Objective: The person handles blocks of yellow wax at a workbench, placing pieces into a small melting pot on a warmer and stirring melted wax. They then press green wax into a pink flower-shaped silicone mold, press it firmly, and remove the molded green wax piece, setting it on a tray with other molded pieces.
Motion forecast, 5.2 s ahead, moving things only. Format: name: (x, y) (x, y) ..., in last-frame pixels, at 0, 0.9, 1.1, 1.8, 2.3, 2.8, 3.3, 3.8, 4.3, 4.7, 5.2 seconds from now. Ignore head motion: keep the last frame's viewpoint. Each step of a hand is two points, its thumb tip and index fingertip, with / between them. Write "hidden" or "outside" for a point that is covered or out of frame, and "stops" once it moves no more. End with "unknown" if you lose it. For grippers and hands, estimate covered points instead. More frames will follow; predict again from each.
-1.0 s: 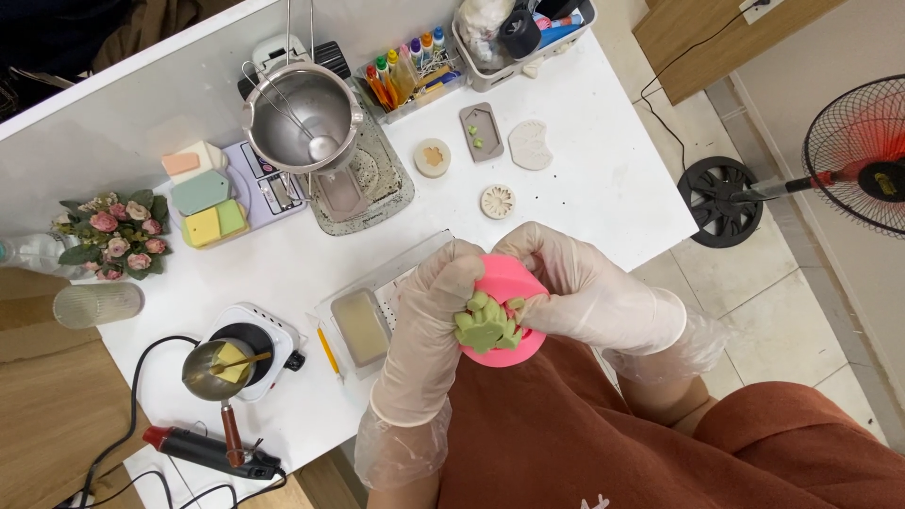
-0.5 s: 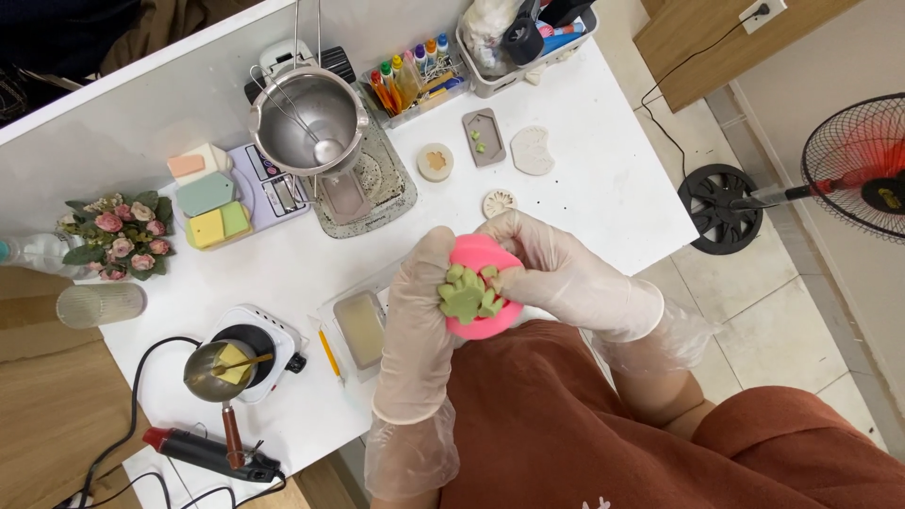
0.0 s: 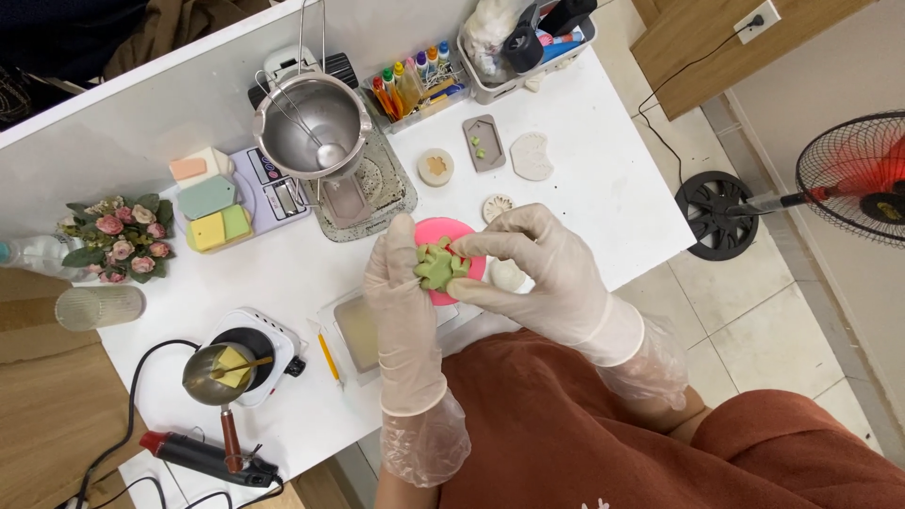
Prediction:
pink silicone flower mold: (445, 257) (450, 254) (455, 256) (439, 262) (436, 249) (437, 232) (441, 234) (450, 233) (433, 242) (429, 245) (450, 249)
green molded wax flower: (438, 266) (450, 259) (451, 261) (427, 267) (430, 253) (447, 245) (465, 235) (509, 198) (508, 146) (493, 142) (488, 139)
small green wax fragment: (460, 263) (470, 260) (474, 261) (482, 184) (485, 149) (485, 149) (485, 149) (485, 149) (485, 149) hidden hidden
small green wax fragment: hidden hidden hidden hidden hidden hidden hidden hidden (429, 228) (424, 232) (448, 235)
small green wax petal: hidden hidden hidden hidden hidden hidden hidden (443, 230) (422, 241) (418, 244) (439, 244)
left hand: (394, 229)/(418, 231) (419, 222)/(435, 244) (424, 220)/(440, 243) (402, 224)/(420, 244) (399, 221)/(420, 240) (416, 220)/(427, 236) (423, 216)/(431, 240) (424, 217)/(434, 233) (400, 225)/(419, 247) (395, 231)/(414, 252) (411, 225)/(428, 250)
right hand: (462, 294)/(468, 246) (468, 287)/(474, 251) (478, 286)/(489, 248) (499, 136)/(502, 154) (480, 182)/(470, 167) (441, 268)/(437, 213) (462, 254)/(459, 217) (513, 211)/(517, 175) (510, 149)/(503, 133) (510, 137)/(490, 124) (493, 207)/(485, 189)

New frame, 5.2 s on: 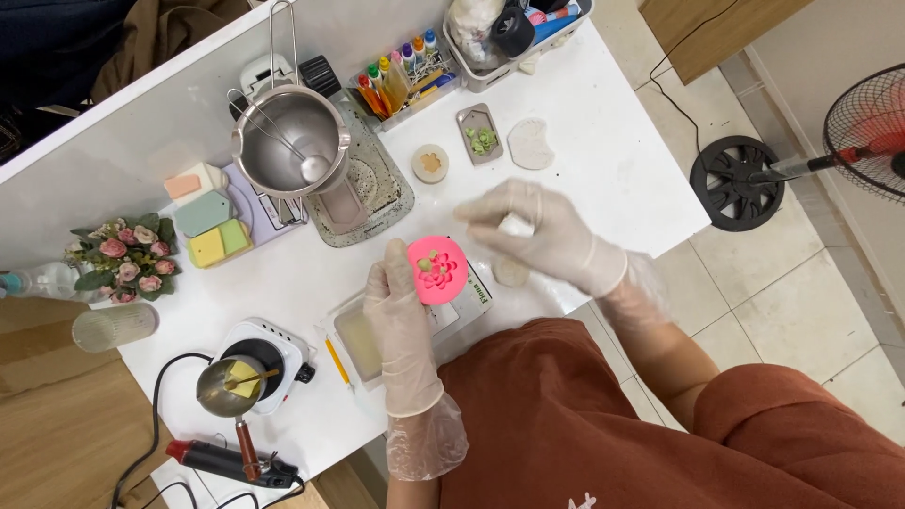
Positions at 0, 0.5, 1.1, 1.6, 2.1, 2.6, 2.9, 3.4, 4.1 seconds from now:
pink silicone flower mold: (436, 269) (435, 276) (422, 280) (412, 285) (427, 280) (433, 283) (427, 282) (400, 276) (445, 270)
small green wax fragment: (433, 254) (429, 272) (489, 128) hidden hidden hidden hidden hidden hidden
small green wax petal: (424, 264) (418, 270) (411, 276) (401, 281) (417, 275) (433, 268) (489, 152) hidden hidden
left hand: (393, 247)/(414, 270) (398, 251)/(422, 267) (380, 253)/(407, 278) (368, 263)/(395, 286) (383, 255)/(410, 262) (391, 257)/(416, 261) (383, 260)/(409, 270) (366, 276)/(380, 270) (412, 251)/(428, 247)
right hand: (475, 226)/(466, 207) (448, 290)/(448, 270) (493, 124)/(496, 131) (488, 108)/(485, 119) (423, 297)/(415, 266) (447, 275)/(449, 263) (489, 153)/(491, 168) (489, 109)/(485, 125) (437, 254)/(430, 241)

